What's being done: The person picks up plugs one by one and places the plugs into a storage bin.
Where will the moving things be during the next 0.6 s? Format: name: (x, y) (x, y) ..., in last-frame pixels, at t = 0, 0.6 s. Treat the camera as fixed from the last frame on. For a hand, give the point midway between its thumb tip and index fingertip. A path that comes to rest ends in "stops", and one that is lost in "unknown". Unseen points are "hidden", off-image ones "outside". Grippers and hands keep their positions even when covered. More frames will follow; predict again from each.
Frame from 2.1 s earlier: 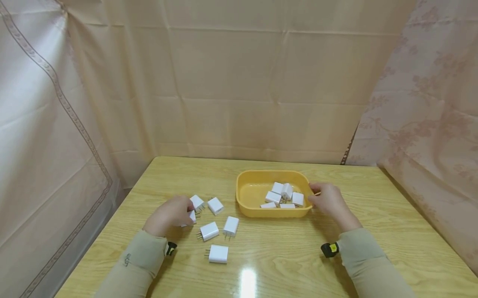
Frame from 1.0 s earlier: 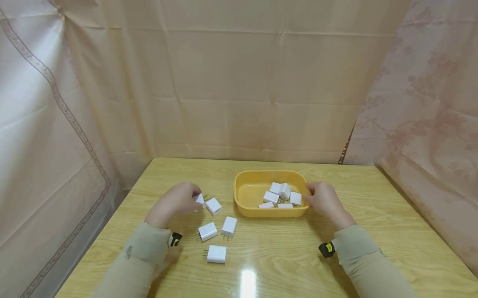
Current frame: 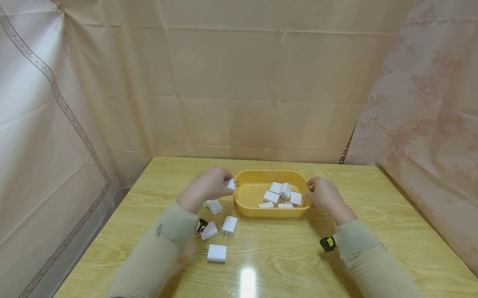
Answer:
white USB charger plug: (230, 185) (247, 185)
left hand: (233, 187) (250, 187)

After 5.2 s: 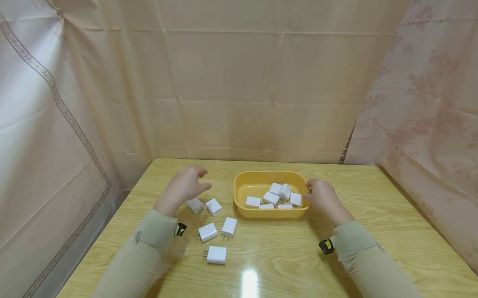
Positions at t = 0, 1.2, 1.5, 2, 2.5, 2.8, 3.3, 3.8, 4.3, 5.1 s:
white USB charger plug: (195, 204) (195, 204) (195, 204) (196, 204) (197, 203) (197, 203) (197, 198) (203, 193) (209, 192) (234, 189)
left hand: (210, 179) (202, 194) (201, 197) (200, 200) (200, 201) (200, 201) (200, 196) (207, 191) (214, 191) (239, 187)

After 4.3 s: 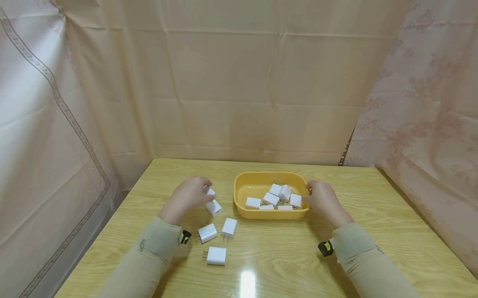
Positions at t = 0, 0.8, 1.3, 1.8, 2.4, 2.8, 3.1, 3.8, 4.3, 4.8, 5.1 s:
white USB charger plug: (210, 192) (235, 190) (250, 189) (259, 190) (264, 193) (265, 196) (266, 197) (265, 197) (261, 196) stops
left hand: (214, 192) (239, 188) (253, 188) (261, 189) (264, 192) (265, 196) (266, 196) (265, 192) (262, 189) (255, 189) (246, 188)

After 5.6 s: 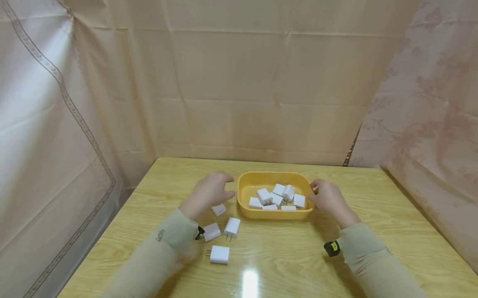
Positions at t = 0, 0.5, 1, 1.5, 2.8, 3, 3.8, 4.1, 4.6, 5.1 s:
white USB charger plug: (211, 232) (211, 232) (211, 232) (211, 232) (211, 232) (212, 231) (213, 231) (214, 231) (213, 227) (212, 216)
left hand: (235, 187) (223, 187) (220, 193) (221, 207) (214, 228) (214, 229) (215, 231) (215, 232) (216, 229) (217, 215)

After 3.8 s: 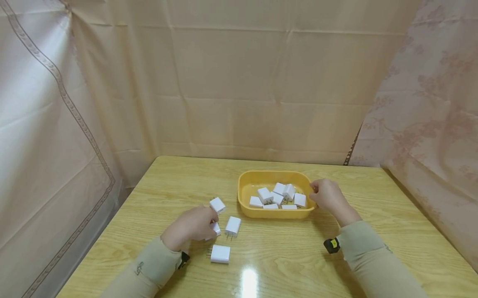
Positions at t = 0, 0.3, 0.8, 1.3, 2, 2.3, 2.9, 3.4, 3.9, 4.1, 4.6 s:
white USB charger plug: (214, 231) (214, 230) (214, 227) (213, 216) (215, 205) (222, 204) (243, 198) (250, 190) (254, 187) (255, 187) (256, 194)
left hand: (216, 231) (216, 232) (216, 228) (217, 214) (219, 206) (226, 204) (246, 197) (251, 192) (255, 190) (255, 191) (257, 194)

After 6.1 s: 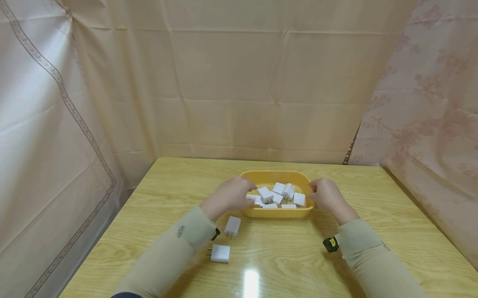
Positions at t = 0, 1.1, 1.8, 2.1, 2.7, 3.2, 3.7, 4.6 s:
left hand: (255, 195) (242, 203) (235, 208) (234, 213) (230, 220) (232, 219) (236, 221) (237, 225)

